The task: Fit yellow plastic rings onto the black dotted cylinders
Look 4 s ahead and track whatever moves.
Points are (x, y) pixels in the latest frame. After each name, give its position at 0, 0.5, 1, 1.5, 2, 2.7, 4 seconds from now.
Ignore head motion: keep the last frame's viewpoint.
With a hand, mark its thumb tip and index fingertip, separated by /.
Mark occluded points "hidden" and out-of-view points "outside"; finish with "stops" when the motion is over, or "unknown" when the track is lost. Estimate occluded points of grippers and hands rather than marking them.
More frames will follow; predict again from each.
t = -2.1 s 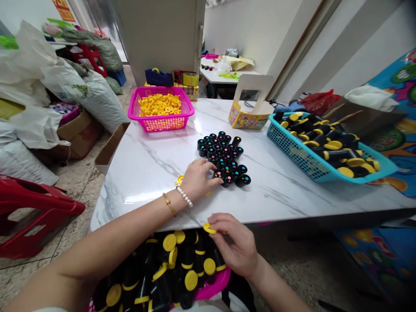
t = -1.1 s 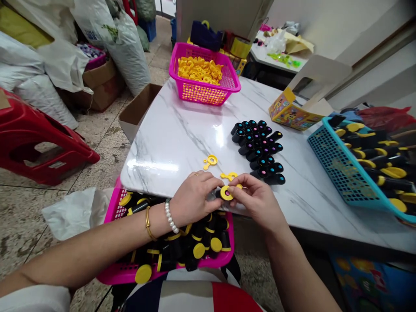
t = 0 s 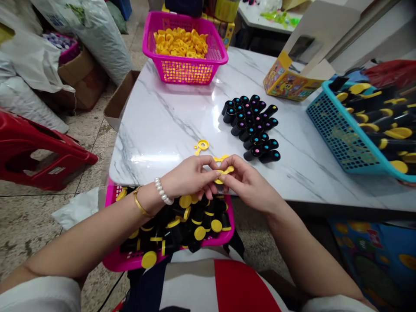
pink basket of yellow-capped black cylinders: (170, 227) (170, 227) (170, 227) (170, 227) (170, 227) (170, 227) (157, 236)
yellow plastic ring with tab: (221, 177) (216, 180) (219, 182) (220, 179) (220, 181) (209, 190) hidden
black dotted cylinder: (216, 181) (211, 180) (213, 183) (217, 185) (212, 184) (200, 193) hidden
left hand: (226, 175)/(222, 178) (216, 186)/(220, 176) (215, 188)/(218, 182) (221, 178)/(215, 185) (220, 189)/(222, 177) (209, 202)/(208, 191) (57, 278)/(61, 251)
right hand: (219, 178)/(221, 173) (219, 179)/(221, 174) (219, 174)/(222, 175) (218, 174)/(222, 175) (233, 171)/(225, 171) (229, 188)/(227, 179) (204, 218)/(194, 214)

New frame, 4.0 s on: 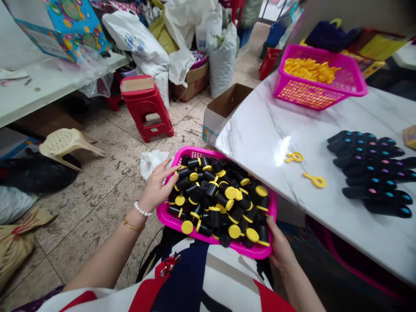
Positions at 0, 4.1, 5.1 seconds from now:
pink basket of yellow-capped black cylinders: (218, 201) hidden outside
left hand: (178, 177)/(182, 166) (349, 129)/(342, 137) (345, 132)/(342, 140)

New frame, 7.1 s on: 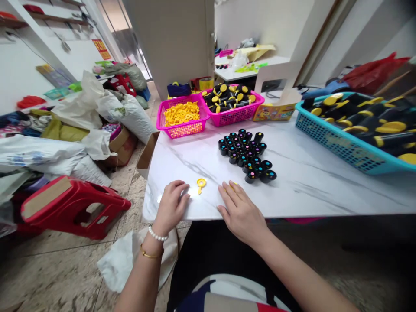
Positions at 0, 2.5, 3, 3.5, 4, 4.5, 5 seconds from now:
yellow plastic ring with tab: (231, 187) (231, 187) (236, 185) (228, 199) (276, 220) (239, 195) (238, 194)
black dotted cylinder: (250, 177) (250, 177) (250, 177) (250, 177) (250, 177) (234, 195) (233, 196)
right hand: (222, 206)/(220, 187) outside (234, 209)/(236, 187) (235, 200)/(230, 199) (275, 215)/(277, 210) (241, 188)/(245, 191) (236, 187)/(243, 190)

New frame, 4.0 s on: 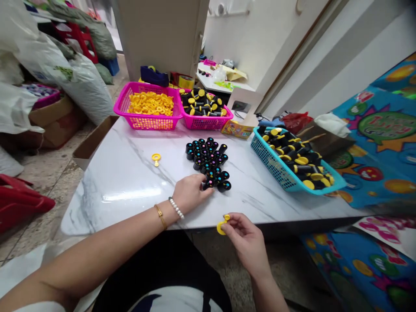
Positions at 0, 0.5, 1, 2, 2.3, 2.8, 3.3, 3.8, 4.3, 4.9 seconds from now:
yellow plastic ring with tab: (222, 227) (195, 202) (194, 202) (194, 204) (180, 191) (179, 187) stops
black dotted cylinder: (208, 185) (189, 202) (189, 204) (191, 206) (177, 195) (178, 191) stops
yellow plastic ring with tab: (157, 158) (157, 158) (157, 158) (157, 158) (157, 158) (154, 167) (161, 218) (222, 211) (231, 198) (221, 203)
black dotted cylinder: hidden hidden hidden hidden hidden (225, 186) (225, 186) (225, 186) (221, 194) (213, 201)
left hand: (212, 190)/(204, 186) (194, 208)/(194, 199) (196, 206)/(196, 210) (198, 212)/(196, 207) (184, 201)/(183, 194) (156, 173)/(159, 169) (160, 231)/(165, 219) (221, 214)/(222, 212) (227, 205)/(219, 192) (218, 208)/(217, 197)
right hand: (222, 223)/(225, 218) (197, 196)/(200, 199) (193, 194)/(199, 198) (189, 198)/(193, 196) (198, 199)/(198, 187) (200, 200)/(198, 195) (190, 226)/(190, 215) (228, 212)/(225, 212) (233, 195)/(230, 199) (225, 198)/(225, 200)

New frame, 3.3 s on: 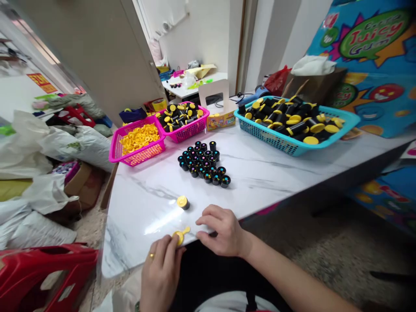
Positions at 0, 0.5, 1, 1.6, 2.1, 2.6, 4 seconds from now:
yellow plastic ring with tab: (179, 237) (228, 208) (235, 191) (225, 200) (224, 200) (222, 200) (216, 203)
black dotted cylinder: (225, 181) (225, 181) (224, 191) (219, 202) (221, 203) (223, 204) (215, 207)
left hand: (180, 249)/(179, 236) (226, 212)/(229, 209) (232, 200)/(221, 190) (225, 207)/(221, 196) (223, 207)/(222, 201) (220, 199)/(223, 200) (219, 214)/(212, 197)
right hand: (200, 235)/(197, 225) (229, 208)/(228, 209) (232, 188)/(233, 193) (224, 195)/(228, 196) (217, 196)/(224, 195) (217, 195)/(223, 196) (215, 201)/(217, 203)

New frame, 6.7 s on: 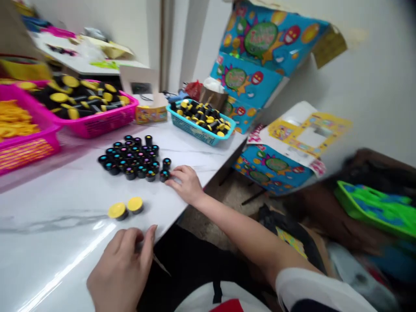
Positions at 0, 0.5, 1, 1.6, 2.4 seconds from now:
left hand: (148, 236)/(139, 245) (157, 244)/(153, 250) outside outside outside
right hand: (164, 182)/(166, 177) (174, 175)/(174, 182) (176, 176)/(175, 179) (175, 177)/(176, 176) (172, 183)/(171, 175)

